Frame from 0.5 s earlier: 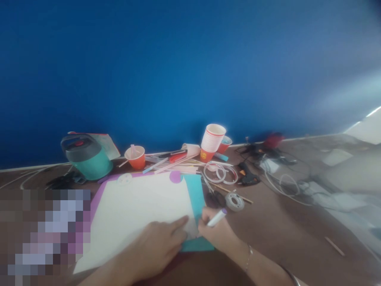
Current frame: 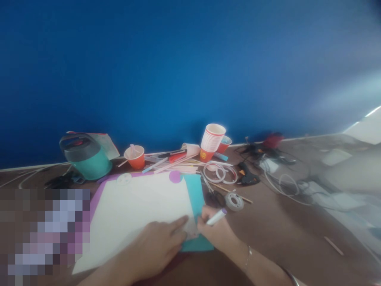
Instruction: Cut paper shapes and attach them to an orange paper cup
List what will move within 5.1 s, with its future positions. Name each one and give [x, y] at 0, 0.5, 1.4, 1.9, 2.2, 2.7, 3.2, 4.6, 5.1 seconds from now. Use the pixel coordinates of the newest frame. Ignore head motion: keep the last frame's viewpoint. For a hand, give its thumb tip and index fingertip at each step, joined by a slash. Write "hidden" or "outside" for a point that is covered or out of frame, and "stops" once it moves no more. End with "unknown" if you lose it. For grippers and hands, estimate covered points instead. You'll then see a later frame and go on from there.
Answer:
right hand: [200, 220]/[208, 225] [199, 217]/[207, 223] [199, 213]/[205, 221] [201, 213]/[208, 220] [202, 214]/[207, 221] [202, 216]/[207, 222] [202, 220]/[208, 223] [197, 221]/[206, 226] [197, 223]/[206, 228]

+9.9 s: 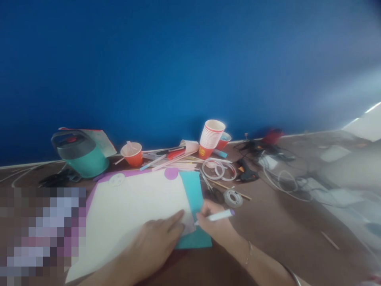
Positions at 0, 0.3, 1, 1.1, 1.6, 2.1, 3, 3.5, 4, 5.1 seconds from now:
white marker with purple end: [218, 216] [217, 215] [215, 215] [215, 215] [214, 214] [215, 214] [216, 214] [215, 215] [215, 214] [204, 205]
left hand: [171, 238]/[184, 229] [169, 240]/[187, 232] [167, 241]/[186, 233] [167, 241]/[186, 232] [167, 240]/[188, 231] [167, 240]/[190, 230] [167, 240]/[188, 231] [167, 240]/[185, 233] [168, 240]/[188, 232] [160, 203]/[176, 191]
right hand: [197, 214]/[206, 219] [199, 215]/[208, 221] [198, 216]/[207, 222] [198, 215]/[207, 222] [198, 214]/[205, 220] [198, 212]/[205, 219] [199, 214]/[206, 220] [199, 217]/[207, 222] [198, 213]/[205, 219] [188, 197]/[195, 208]

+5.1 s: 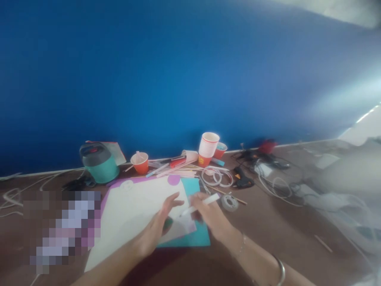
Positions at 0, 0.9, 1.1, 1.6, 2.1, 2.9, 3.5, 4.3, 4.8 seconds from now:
white marker with purple end: [201, 204] [205, 181] [206, 177] [185, 173] stops
black-handled scissors: [207, 189] [207, 189] [206, 190] [206, 191] [210, 190] [204, 218] [197, 252] [231, 235] [207, 212]
left hand: [165, 203]/[178, 195] [179, 206]/[178, 190] [179, 207]/[178, 193] [185, 242]/[186, 221] [179, 237]/[185, 232] [179, 233]/[181, 234] [180, 232]/[181, 234] [179, 235]/[184, 235] [179, 233]/[182, 238]

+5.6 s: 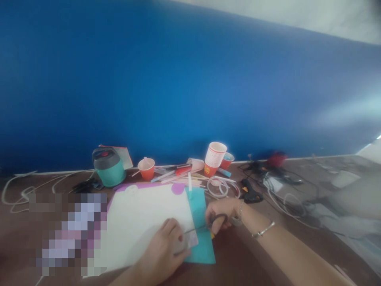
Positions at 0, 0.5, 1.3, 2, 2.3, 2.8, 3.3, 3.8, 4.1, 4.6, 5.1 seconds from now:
black-handled scissors: [208, 225] [209, 226] [227, 224] [186, 202] [184, 212] [175, 219] stops
large white paper sheet: [143, 223] [134, 226] stops
small white paper cutout with purple drawing: [192, 238] [189, 235] [178, 224] [178, 212] [169, 206] [168, 204] [168, 204] [168, 202] stops
left hand: [182, 251]/[181, 244] [187, 238]/[189, 246] [170, 223]/[176, 227] [179, 216]/[172, 221] [170, 206]/[162, 215] [170, 206]/[163, 218] [170, 206]/[163, 216] [169, 205]/[162, 214] [170, 205]/[161, 214] [168, 204]/[163, 211] [168, 204]/[162, 210]
right hand: [215, 236]/[212, 231] [213, 238]/[213, 234] [220, 230]/[216, 225] [177, 211]/[181, 201] [174, 213]/[178, 212] [165, 225]/[169, 226] [166, 222]/[169, 225] [166, 222]/[171, 226] stops

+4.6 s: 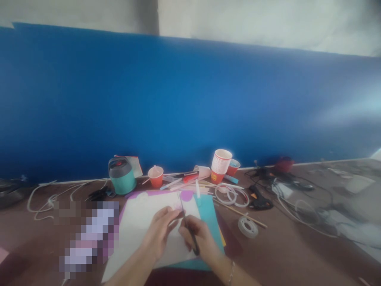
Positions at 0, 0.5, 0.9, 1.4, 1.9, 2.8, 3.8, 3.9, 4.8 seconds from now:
left hand: [180, 210]/[174, 218] [179, 210]/[173, 217] [179, 210]/[173, 215] [178, 211]/[173, 215] [178, 210]/[178, 213] [177, 211]/[176, 212] [175, 205]/[174, 210] [178, 208]/[175, 214] [179, 209]/[172, 216]

